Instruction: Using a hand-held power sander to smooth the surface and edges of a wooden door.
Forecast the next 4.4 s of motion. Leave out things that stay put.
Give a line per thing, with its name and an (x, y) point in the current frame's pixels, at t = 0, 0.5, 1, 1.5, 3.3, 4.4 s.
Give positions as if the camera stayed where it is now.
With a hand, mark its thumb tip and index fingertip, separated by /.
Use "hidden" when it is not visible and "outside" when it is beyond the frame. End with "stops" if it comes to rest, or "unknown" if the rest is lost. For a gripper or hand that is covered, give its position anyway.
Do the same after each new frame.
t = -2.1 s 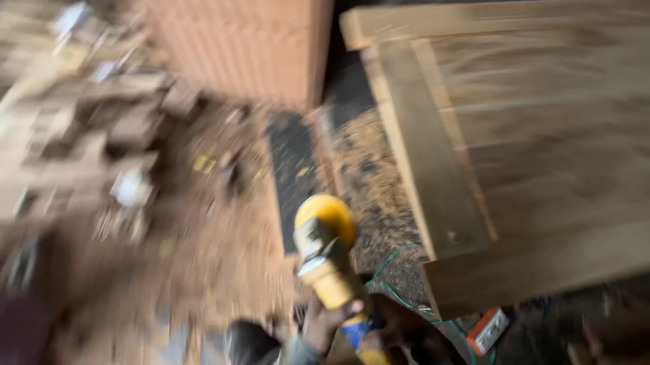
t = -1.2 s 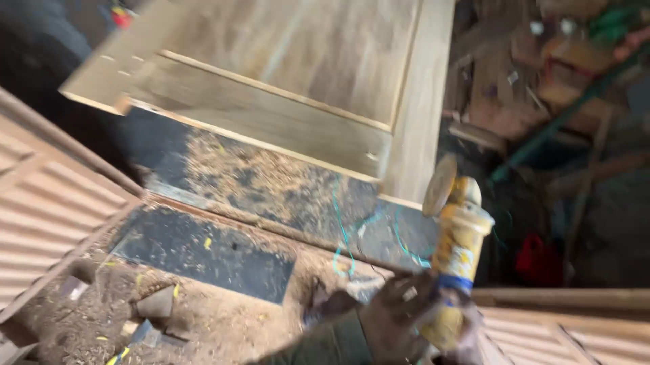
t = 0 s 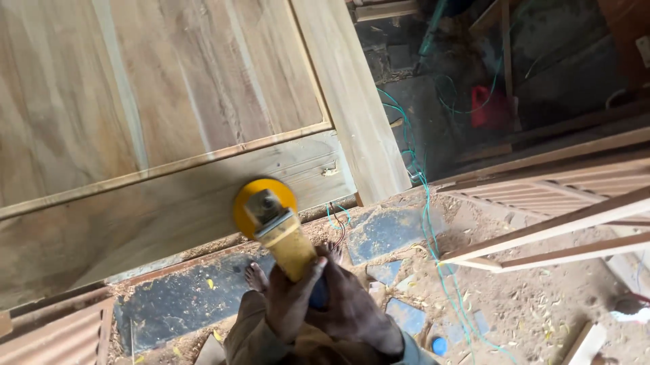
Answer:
yellow hand-held power sander: (284, 241) (364, 224) (347, 228) (352, 228) (203, 233) (14, 334)
left hand: (322, 265)/(318, 252) (396, 255)/(388, 246) (368, 257)/(360, 241) (374, 262)/(365, 250) (238, 263)/(242, 246) outside/(44, 342)
right hand: (302, 311)/(315, 249) (363, 291)/(376, 263) (344, 299)/(368, 237) (345, 297)/(368, 245) unknown

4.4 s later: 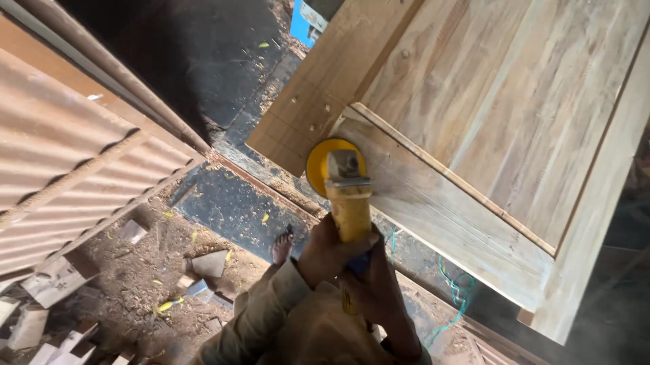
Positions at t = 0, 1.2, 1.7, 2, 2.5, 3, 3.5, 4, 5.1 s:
yellow hand-held power sander: (349, 205) (447, 276) (540, 351) (518, 311) (365, 193) (434, 235) (543, 316) (488, 269) (450, 223)
left hand: (381, 245)/(376, 234) (470, 320)/(465, 306) outside outside/(515, 351) (389, 232)/(385, 219) (458, 277)/(450, 263) (551, 364)/(534, 349) (505, 320)/(493, 307) (469, 265)/(463, 254)
right hand: (350, 271)/(368, 234) (423, 336)/(459, 302) outside unknown

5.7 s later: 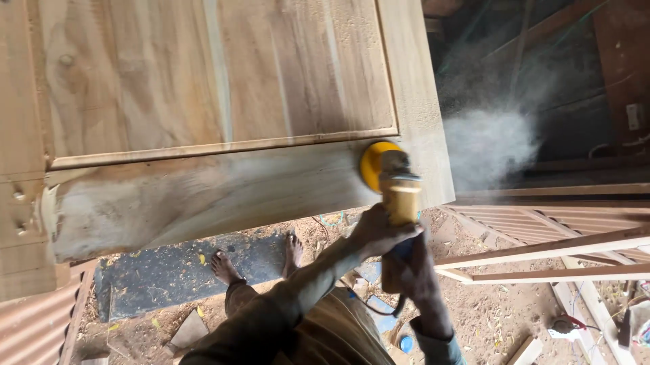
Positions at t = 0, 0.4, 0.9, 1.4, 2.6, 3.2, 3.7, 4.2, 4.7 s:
yellow hand-held power sander: (399, 197) (389, 197) (224, 222) (359, 196) (85, 290) (263, 279) (401, 246) (398, 238) (136, 270)
left hand: (420, 229)/(408, 219) (412, 230)/(397, 221) (260, 245)/(259, 237) (385, 224)/(381, 215) (142, 308)/(146, 294) (295, 313)/(291, 293) (430, 281)/(420, 265) (418, 279)/(400, 263) (174, 299)/(174, 279)
right hand: (387, 249)/(395, 232) (379, 257)/(392, 237) (245, 293)/(258, 229) (360, 259)/(380, 213) (137, 357)/(135, 290) (273, 358)/(293, 283) (399, 315)/(414, 279) (384, 298)/(394, 269) (183, 330)/(187, 274)

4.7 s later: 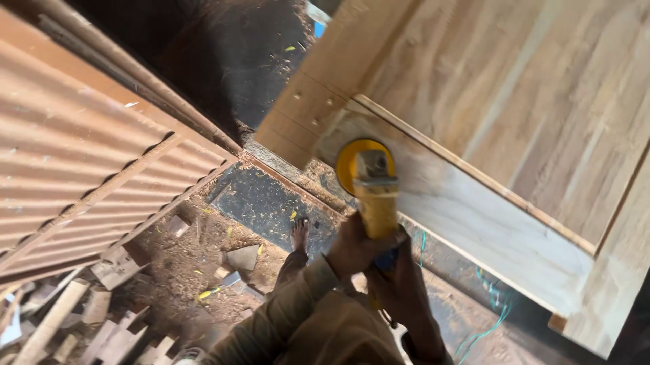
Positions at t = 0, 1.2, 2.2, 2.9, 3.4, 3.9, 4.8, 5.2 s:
yellow hand-held power sander: (376, 201) (348, 170) (348, 156) (308, 132) (392, 192) (392, 184) (430, 197) (506, 257)
left hand: (401, 241)/(395, 227) (362, 202)/(359, 188) (360, 186)/(358, 179) (329, 162)/(328, 156) (407, 227)/(400, 213) (413, 220)/(407, 210) (443, 234)/(440, 227) (518, 300)/(511, 292)
right hand: (368, 264)/(395, 229) (344, 239)/(369, 201) (341, 224)/(366, 190) (299, 197)/(327, 153) (367, 255)/(398, 228) (376, 241)/(404, 216) (405, 250)/(443, 223) (467, 298)/(475, 297)

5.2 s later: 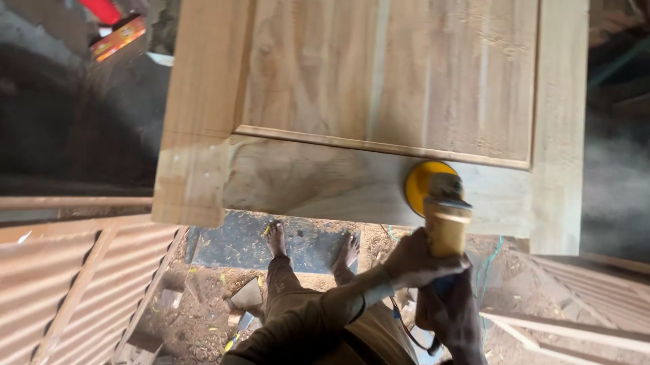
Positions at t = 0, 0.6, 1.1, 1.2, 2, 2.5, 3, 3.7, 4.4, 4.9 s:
yellow hand-held power sander: (445, 221) (250, 195) (369, 211) (405, 216) (500, 241) (277, 226) (452, 241) (478, 261) (285, 241) (493, 273)
left hand: (463, 266)/(458, 256) (279, 229)/(282, 221) (387, 246)/(387, 234) (425, 251)/(422, 240) (526, 288)/(510, 264) (299, 251)/(298, 241) (474, 280)/(467, 265) (506, 303)/(494, 282) (294, 266)/(285, 248) (508, 306)/(495, 295)
right hand: (427, 275)/(437, 267) (255, 265)/(276, 211) (359, 275)/(397, 229) (397, 279)/(429, 237) (469, 299)/(490, 279) (284, 295)/(318, 233) (430, 300)/(469, 265) (452, 320)/(478, 292) (311, 305)/(320, 255) (500, 327)/(501, 292)

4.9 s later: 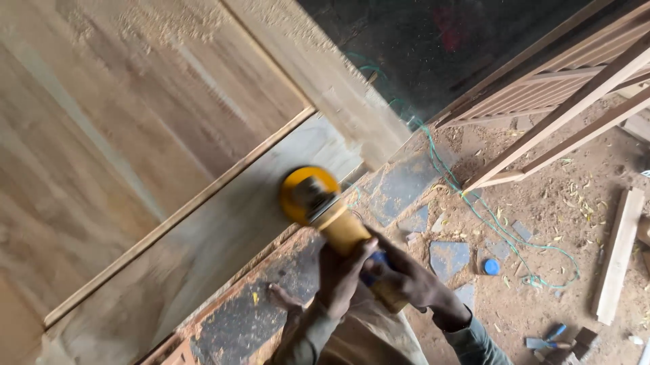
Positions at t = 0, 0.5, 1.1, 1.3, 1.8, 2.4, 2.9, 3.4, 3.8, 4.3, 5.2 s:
yellow hand-held power sander: (338, 225) (356, 197) (340, 211) (345, 209) (349, 211) (325, 230) (218, 324) (347, 209) (352, 201) (278, 271) outside
left hand: (366, 243)/(361, 236) (387, 219)/(377, 210) (365, 236)/(357, 229) (375, 231)/(364, 219) (378, 231)/(367, 224) (355, 250)/(349, 240) (251, 337)/(255, 327) (373, 232)/(367, 225) (377, 224)/(371, 223) (302, 299)/(302, 287) outside
right hand: (367, 270)/(363, 230) (382, 241)/(378, 207) (372, 248)/(366, 215) (372, 253)/(367, 218) (378, 249)/(376, 219) (349, 269)/(347, 239) outside/(253, 315) (369, 249)/(368, 220) (369, 241)/(367, 218) (300, 314)/(305, 278) outside

